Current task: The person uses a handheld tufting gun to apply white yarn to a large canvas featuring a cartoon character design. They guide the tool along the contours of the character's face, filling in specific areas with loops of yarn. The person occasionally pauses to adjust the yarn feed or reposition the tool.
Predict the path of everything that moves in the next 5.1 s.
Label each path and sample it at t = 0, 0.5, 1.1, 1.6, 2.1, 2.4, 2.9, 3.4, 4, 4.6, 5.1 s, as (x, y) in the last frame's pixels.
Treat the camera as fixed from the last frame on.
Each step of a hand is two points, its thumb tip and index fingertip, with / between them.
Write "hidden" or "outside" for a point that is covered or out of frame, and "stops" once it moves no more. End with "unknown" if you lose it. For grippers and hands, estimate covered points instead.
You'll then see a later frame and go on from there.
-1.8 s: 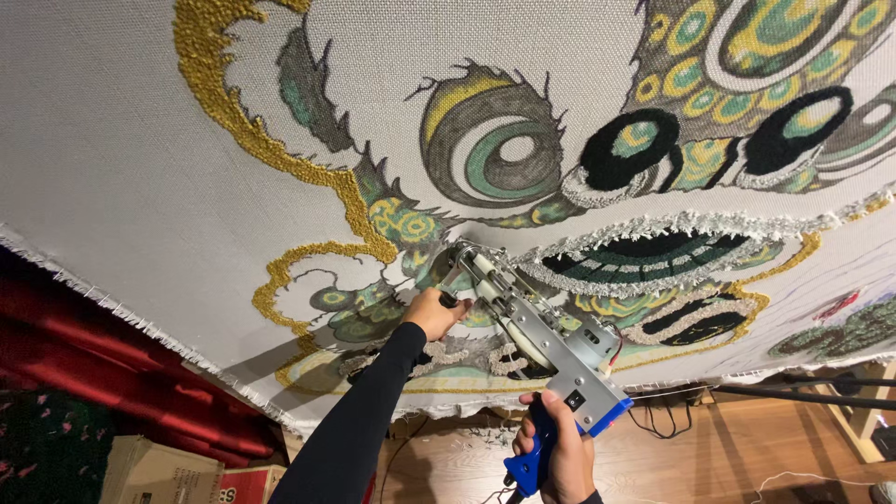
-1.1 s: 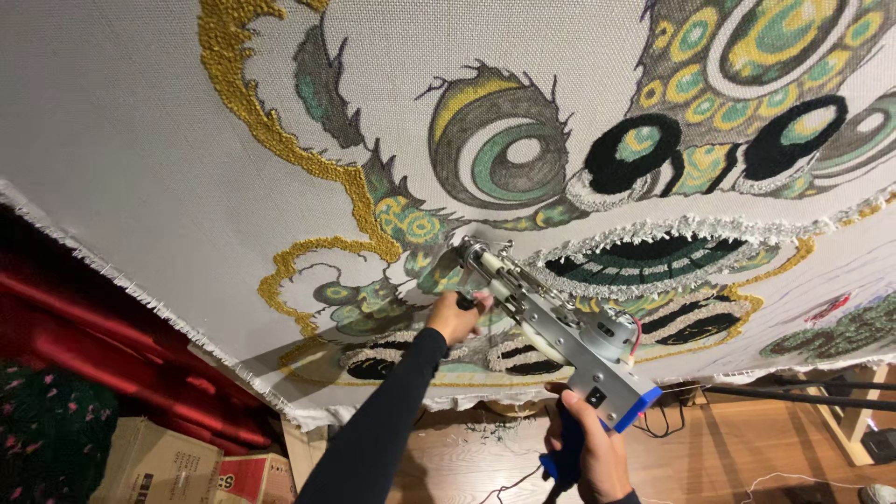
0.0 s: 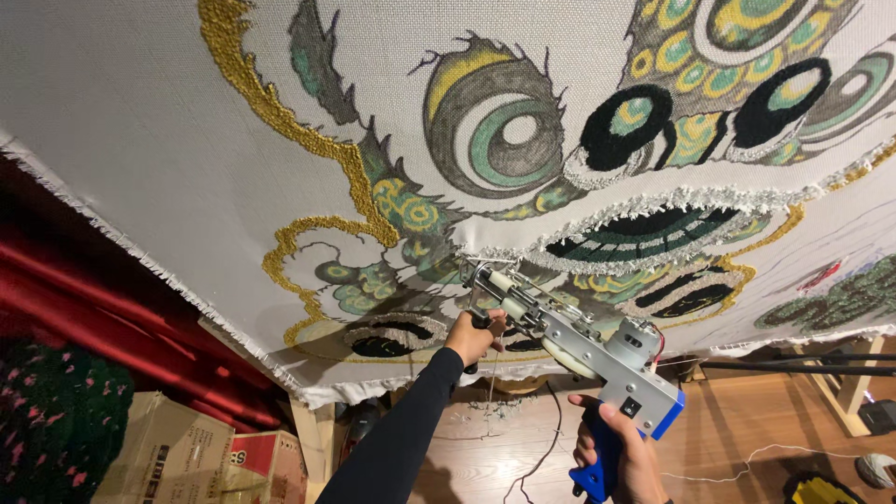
silver and blue tufting gun: (594, 358) (588, 353) (539, 333) (545, 329) (572, 333) (613, 348) (612, 369) (593, 367) (581, 354) (544, 331) (549, 324)
left hand: (504, 322)/(507, 313) (499, 320)/(501, 310) (467, 288)/(450, 307) (466, 282)/(450, 299) (491, 284)/(492, 275) (519, 307)/(523, 301) (511, 336)/(515, 326) (509, 331)/(501, 332) (494, 321)/(488, 319) (471, 288)/(457, 304) (472, 282)/(452, 301)
right hand: (606, 407)/(573, 400) (599, 401)/(567, 395) (535, 373)/(515, 379) (540, 368)/(520, 379) (571, 376)/(545, 372) (627, 395)/(590, 387) (628, 422)/(591, 412) (606, 417)/(570, 410) (591, 404)/(556, 397) (544, 373)/(516, 374) (549, 365)/(525, 373)

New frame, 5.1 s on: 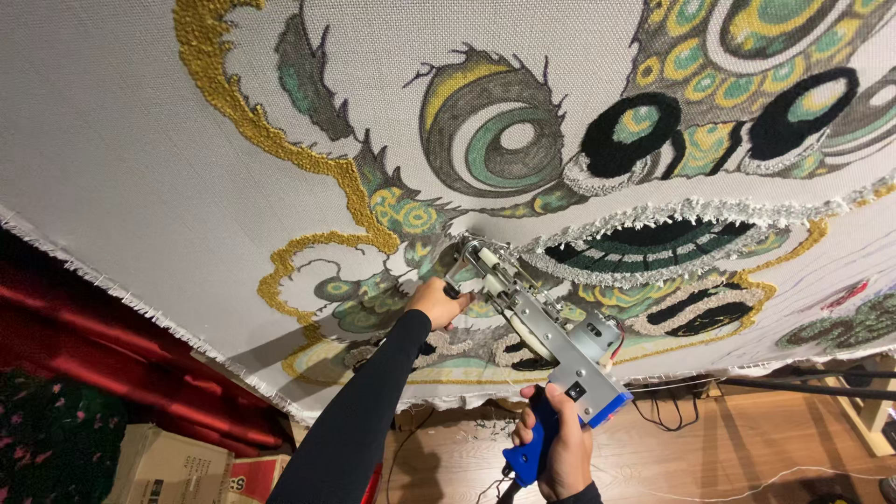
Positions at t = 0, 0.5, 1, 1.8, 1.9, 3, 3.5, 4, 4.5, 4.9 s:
silver and blue tufting gun: (554, 344) (564, 344) (588, 352) (651, 386) (652, 387) (601, 377) (576, 355) (554, 348) (563, 341) (567, 339)
left hand: (474, 297)/(453, 315) (486, 290)/(467, 307) (503, 296)/(500, 289) (541, 327)/(538, 324) (542, 332)/(543, 331) (504, 343)/(507, 349) (489, 322)/(486, 329) (473, 303)/(464, 318) (476, 296)/(474, 305) (482, 291)/(478, 300)
right hand: (553, 389)/(528, 396) (561, 387)/(542, 395) (589, 398)/(580, 405) (680, 453)/(629, 431) (681, 458)/(627, 434) (617, 429)/(575, 422) (584, 407)/(548, 402) (552, 389)/(529, 399) (559, 384)/(535, 392) (563, 383)/(538, 389)

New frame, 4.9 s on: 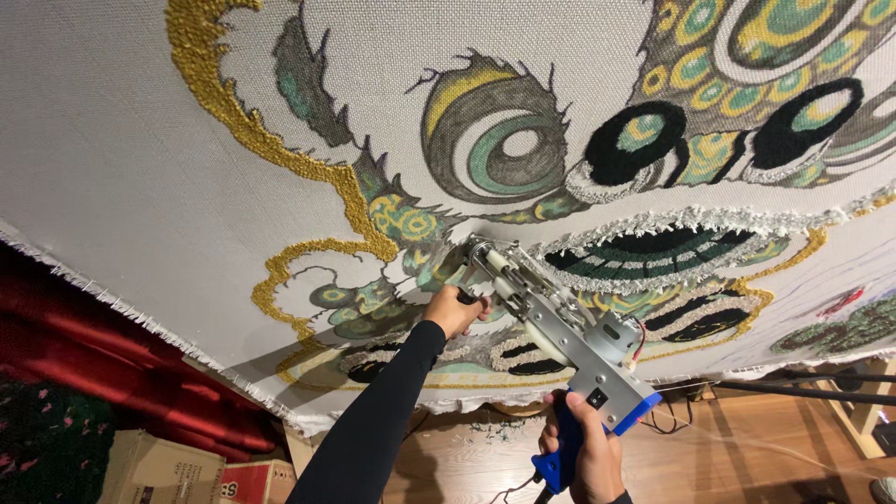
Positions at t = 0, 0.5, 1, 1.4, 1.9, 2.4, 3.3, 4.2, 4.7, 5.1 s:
silver and blue tufting gun: (575, 350) (584, 349) (627, 367) (676, 387) (702, 400) (728, 401) (483, 308) (457, 375) (632, 329) (692, 345)
white yarn strand: (742, 442) (742, 442) (742, 442) (742, 442) (742, 442) (742, 442) (774, 448) outside stops
left hand: (487, 300)/(483, 310) (499, 297)/(490, 311) (526, 327)/(526, 323) (556, 337)/(551, 344) (577, 346)/(572, 345) (586, 354)/(581, 354) (407, 332)/(408, 341) (390, 368)/(391, 367) (500, 328)/(499, 322) (561, 358)/(559, 359)
right hand: (575, 397)/(548, 402) (585, 398)/(559, 402) (649, 426)/(610, 416) (709, 452)/(656, 436) (744, 470)/(687, 456) (798, 472)/(722, 459) outside (606, 323)/(605, 314) (757, 437)/(677, 405) (746, 414)/(730, 421)

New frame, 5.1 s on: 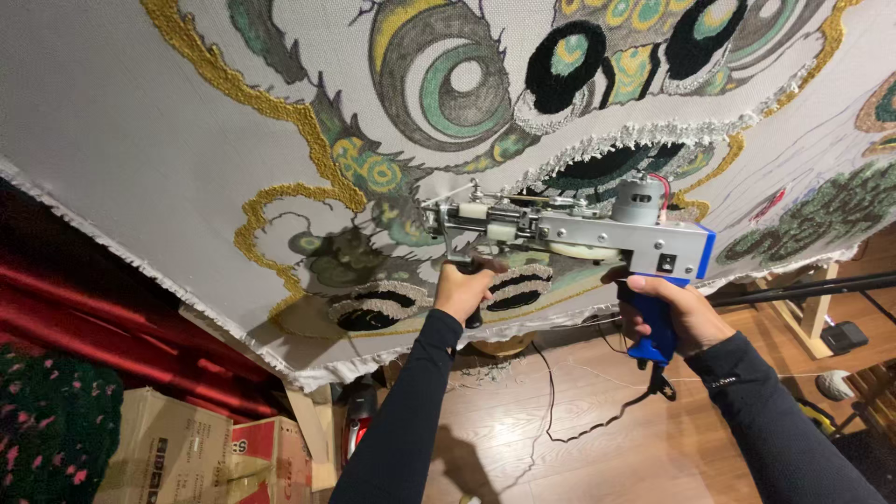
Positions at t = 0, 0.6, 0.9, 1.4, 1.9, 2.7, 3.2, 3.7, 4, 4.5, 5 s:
silver and blue tufting gun: (596, 237) (624, 266) (620, 270) (588, 278) (546, 295) (539, 305) (534, 301) (493, 286) (487, 281) (489, 282) (495, 284)
left hand: (495, 266)/(496, 268) (511, 277)/(501, 292) (516, 271)/(509, 290) (492, 275)/(487, 289) (459, 277)/(453, 289) (459, 276)/(449, 289) (455, 274)/(441, 288) (425, 248)/(403, 256) (416, 241)/(395, 242) (422, 235)/(402, 242) (427, 236)/(406, 246)
right hand: (634, 282)/(627, 293) (665, 309)/(626, 316) (653, 314)/(619, 321) (612, 317)/(585, 323) (555, 336)/(538, 339) (542, 347)/(538, 351) (534, 342)/(518, 343) (476, 324)/(464, 325) (468, 318)/(454, 327) (470, 319)/(460, 325) (473, 321)/(468, 329)

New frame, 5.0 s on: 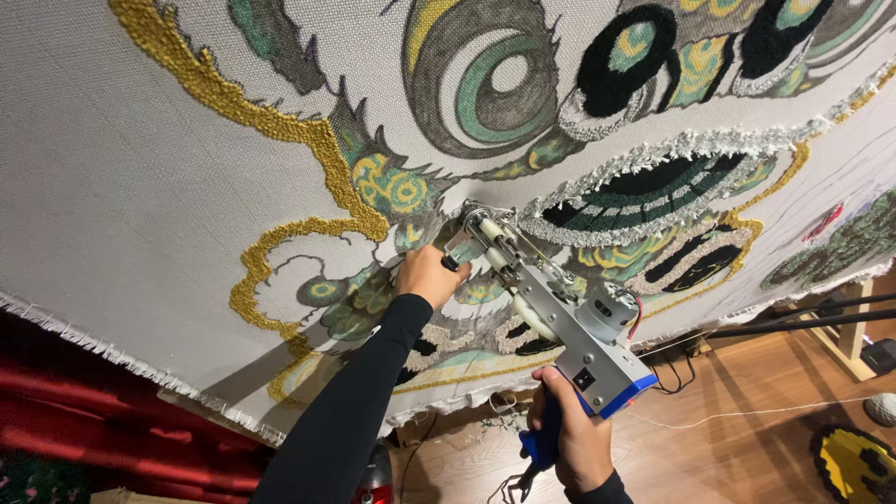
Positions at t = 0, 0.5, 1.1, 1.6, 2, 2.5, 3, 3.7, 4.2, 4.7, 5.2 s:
silver and blue tufting gun: (564, 322) (611, 327) (651, 345) (628, 349) (625, 348) (608, 338) (562, 318) (567, 308) (607, 314) (671, 332) (627, 342)
left hand: (469, 267)/(444, 280) (519, 289)/(517, 276) (545, 307)/(542, 312) (517, 321)/(517, 316) (521, 322)/(510, 320) (508, 310)/(502, 311) (471, 279)/(449, 285) (483, 270)/(460, 281) (514, 281)/(512, 273) (557, 295)/(559, 298) (520, 319)/(523, 305)
right hand: (549, 373)/(540, 382) (620, 389)/(615, 405) (664, 409)/(627, 394) (638, 409)/(601, 398) (635, 407)/(599, 397) (612, 392)/(580, 383) (556, 365)/(533, 374) (558, 358)/(541, 370) (607, 369)/(592, 367) (685, 397)/(651, 384) (642, 396)/(609, 389)

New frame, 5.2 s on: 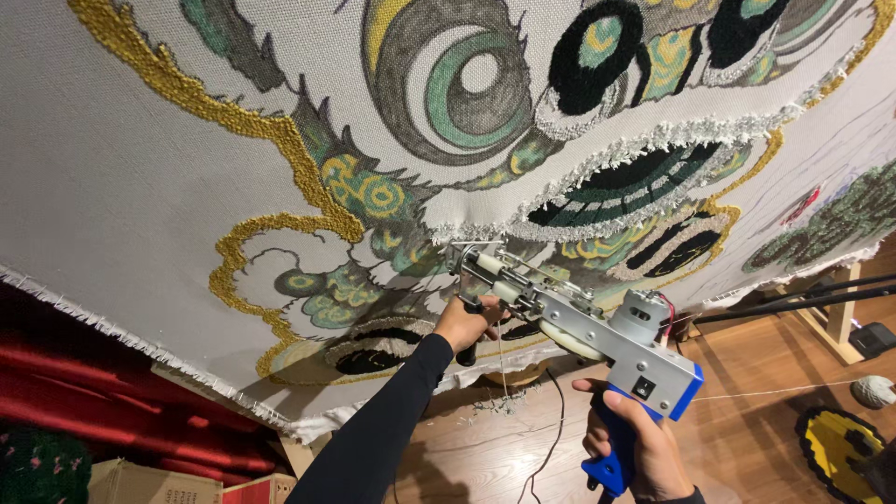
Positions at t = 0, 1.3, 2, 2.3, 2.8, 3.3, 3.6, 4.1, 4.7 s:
silver and blue tufting gun: (599, 339) (567, 321) (544, 305) (546, 305) (554, 302) (610, 320) (655, 327) (726, 337) (854, 353)
left hand: (496, 317)/(500, 303) (478, 292)/(474, 289) (461, 270)/(451, 279) (465, 269)/(445, 274) (472, 268)/(459, 273) (512, 296)/(509, 293) (537, 288)/(532, 287) (575, 311)/(568, 307) (659, 336)/(637, 319)
right hand: (609, 395)/(579, 388) (570, 376)/(543, 370) (538, 355)/(518, 366) (538, 355)/(522, 366) (550, 355)/(535, 364) (621, 377)/(589, 368) (679, 393)/(638, 379) (768, 413)/(734, 402) outside/(884, 424)

